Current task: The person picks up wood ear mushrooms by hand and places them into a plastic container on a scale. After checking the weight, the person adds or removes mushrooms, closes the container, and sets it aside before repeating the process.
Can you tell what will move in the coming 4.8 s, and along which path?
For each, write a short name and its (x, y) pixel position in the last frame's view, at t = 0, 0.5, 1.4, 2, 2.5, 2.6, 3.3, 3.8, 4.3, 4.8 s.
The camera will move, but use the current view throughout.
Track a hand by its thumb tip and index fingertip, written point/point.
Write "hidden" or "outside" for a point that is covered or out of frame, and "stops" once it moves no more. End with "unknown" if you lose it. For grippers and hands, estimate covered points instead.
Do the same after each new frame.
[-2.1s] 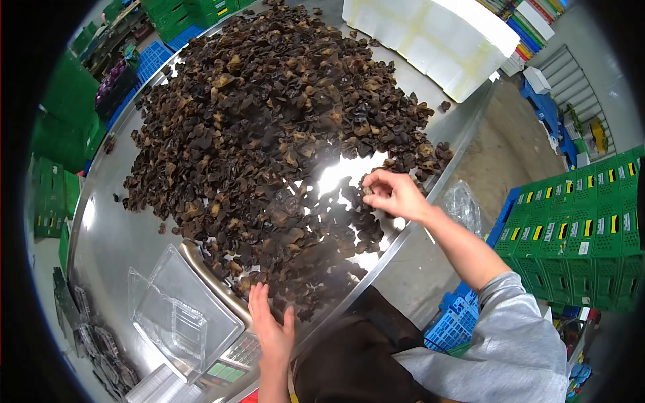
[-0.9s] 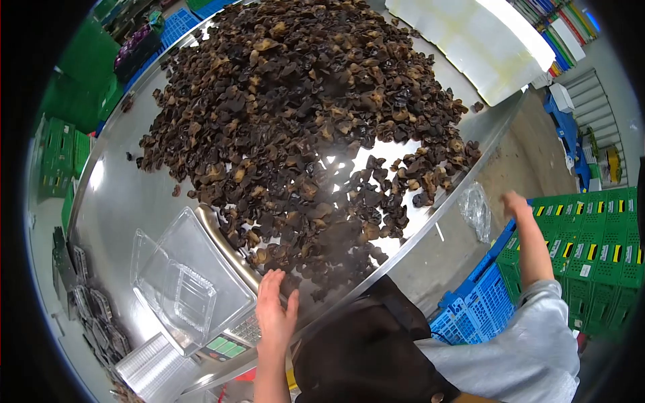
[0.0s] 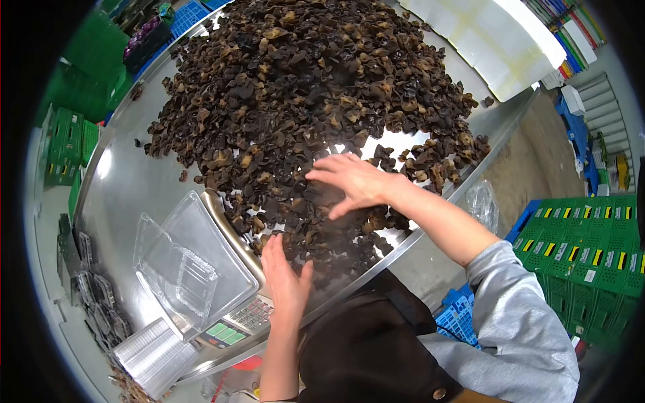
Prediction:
handful of wood ear mushrooms: hidden hidden hidden (284, 232) (176, 291) (175, 296) (175, 295) (181, 285) (189, 286) (189, 286)
left hand: (305, 265)/(278, 237) (306, 270)/(287, 244) (311, 258)/(282, 226) (290, 249)/(263, 211) (193, 309)/(162, 286) (190, 313)/(158, 292) (175, 322)/(150, 311) (197, 303)/(168, 286) (179, 323)/(156, 312) (180, 335)/(163, 325)
right hand: (335, 209)/(313, 171) (368, 196)/(366, 190) (375, 169)/(356, 123) (301, 245)/(268, 215) (199, 301)/(166, 283) (195, 303)/(161, 280) (227, 235)/(216, 219) (200, 288)/(196, 283) (305, 237)/(301, 220) (243, 266)/(241, 253)

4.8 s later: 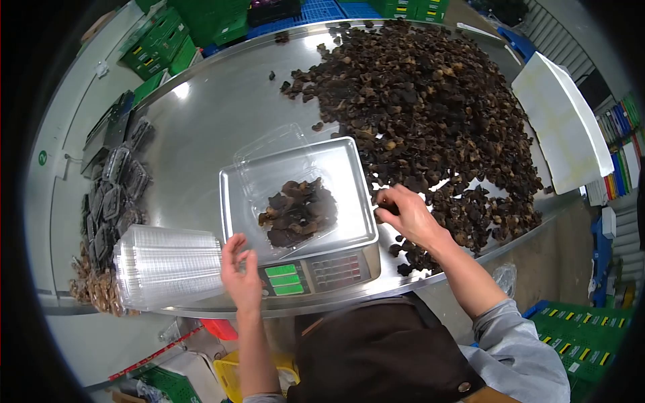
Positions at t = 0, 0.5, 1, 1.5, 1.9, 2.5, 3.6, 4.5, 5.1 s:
clear plastic clamshell container: (286, 191) (288, 188) (301, 213) (96, 185) hidden hidden hidden hidden hidden
handful of wood ear mushrooms: (297, 212) (297, 212) (297, 210) (92, 188) hidden hidden hidden hidden hidden
handful of wood ear mushrooms: hidden hidden hidden hidden hidden hidden (418, 228) (294, 211) (298, 210)
left hand: (251, 254)/(237, 234) (260, 253)/(254, 242) (276, 251)/(276, 250) (91, 236)/(100, 225) (141, 269)/(138, 276) (126, 269)/(119, 270) (418, 248)/(417, 211) (292, 236)/(283, 198) (231, 265)/(217, 243)
right hand: (379, 215)/(381, 205) (313, 146)/(316, 141) (345, 212)/(342, 201) (337, 207)/(330, 203) (348, 249)/(339, 247) (405, 206)/(406, 194) (437, 244)/(436, 207) (315, 221)/(298, 200) (410, 174)/(406, 168)

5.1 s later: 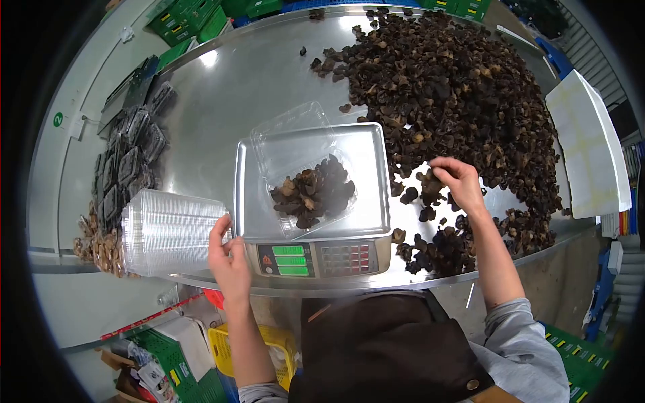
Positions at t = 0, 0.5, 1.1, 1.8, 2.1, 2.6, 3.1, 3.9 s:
clear plastic clamshell container: (304, 173) (304, 173) (320, 186) (142, 140) hidden hidden hidden hidden
clear plastic clamshell container: hidden hidden hidden hidden hidden hidden (108, 213) (326, 166)
handful of wood ear mushrooms: (312, 192) (312, 192) (312, 192) (145, 139) hidden hidden hidden hidden
left hand: (237, 240)/(226, 216) (281, 231)/(271, 217) (268, 215)/(279, 216) (130, 195)/(134, 194) (130, 219)/(126, 222) (142, 233)/(140, 241) (145, 229)/(139, 227) (419, 282)/(428, 264)
right hand: (435, 171)/(432, 164) (431, 197)/(428, 181) (361, 173)/(359, 159) (421, 209)/(421, 202) (429, 221)/(435, 219) (468, 211)/(465, 213) (444, 223)/(451, 220) (527, 301)/(527, 303)

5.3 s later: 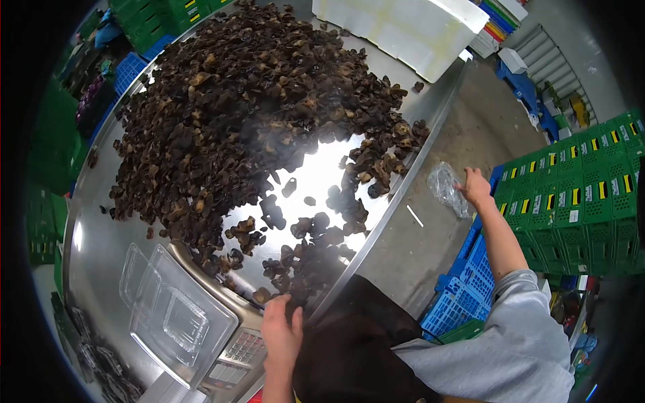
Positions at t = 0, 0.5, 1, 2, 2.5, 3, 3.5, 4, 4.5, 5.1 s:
clear plastic clamshell container: (169, 310) (169, 310) (169, 310) (169, 310) (169, 310) (169, 310) (169, 310) (183, 321) (191, 328) hidden
handful of wood ear mushrooms: hidden hidden (303, 250) (259, 269) (172, 332) (171, 337) (175, 330) (181, 330) (185, 334) hidden
left hand: (298, 311)/(288, 298) (315, 301)/(282, 270) (310, 269)/(276, 235) (266, 288)/(241, 259) (184, 350)/(161, 329) (162, 373)/(140, 357) (173, 338)/(151, 328) (173, 374)/(184, 360) (196, 372)/(192, 371) outside
right hand: (462, 182)/(465, 169) (402, 124)/(407, 113) (299, 234)/(292, 203) (275, 280)/(238, 249) (194, 343)/(159, 322) (191, 314)/(173, 292) (170, 326)/(159, 317) (157, 296)/(152, 281) (204, 323)/(197, 307) (215, 259)/(203, 238)

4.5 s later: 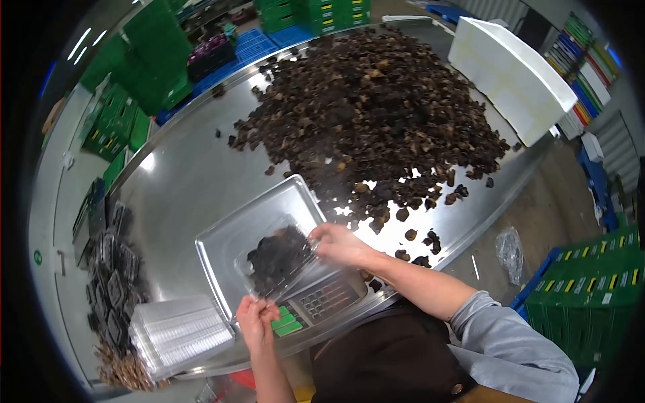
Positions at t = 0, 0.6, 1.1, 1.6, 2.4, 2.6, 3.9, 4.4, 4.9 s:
clear plastic clamshell container: hidden hidden hidden hidden hidden (248, 239) (264, 240) stops
left hand: (262, 301)/(259, 299) (127, 324)/(124, 325) (156, 337)/(154, 340) (148, 338)/(154, 347) unknown
right hand: (317, 252)/(311, 239) (353, 205)/(350, 185) (375, 234)/(363, 216) (385, 188)/(387, 183) unknown

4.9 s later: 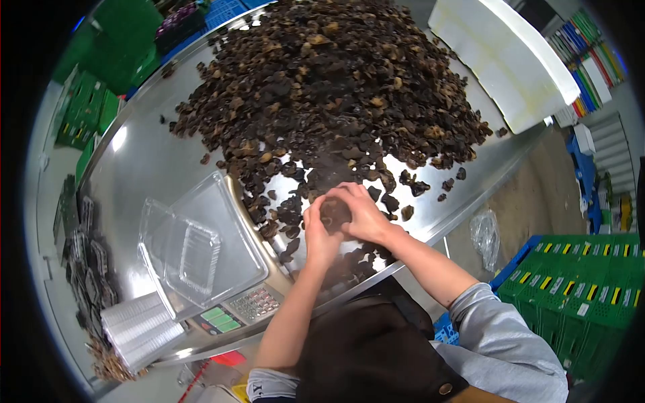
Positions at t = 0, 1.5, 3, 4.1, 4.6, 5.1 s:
clear plastic clamshell container: (185, 247) (185, 247) (170, 281) hidden hidden hidden
clear plastic clamshell container: hidden hidden hidden (97, 352) (189, 233) (189, 233)
handful of wood ear mushrooms: (335, 214) (190, 270) (156, 287) hidden hidden hidden
left hand: (340, 233)/(324, 198) (169, 301)/(157, 288) (162, 321)/(160, 324) (110, 354)/(112, 352) (230, 295)/(214, 277) (309, 238)/(284, 197)
right hand: (347, 226)/(332, 197) (206, 247)/(194, 227) (222, 265)/(222, 250) (278, 249)/(276, 242) (332, 205)/(328, 182) (393, 204)/(406, 161)

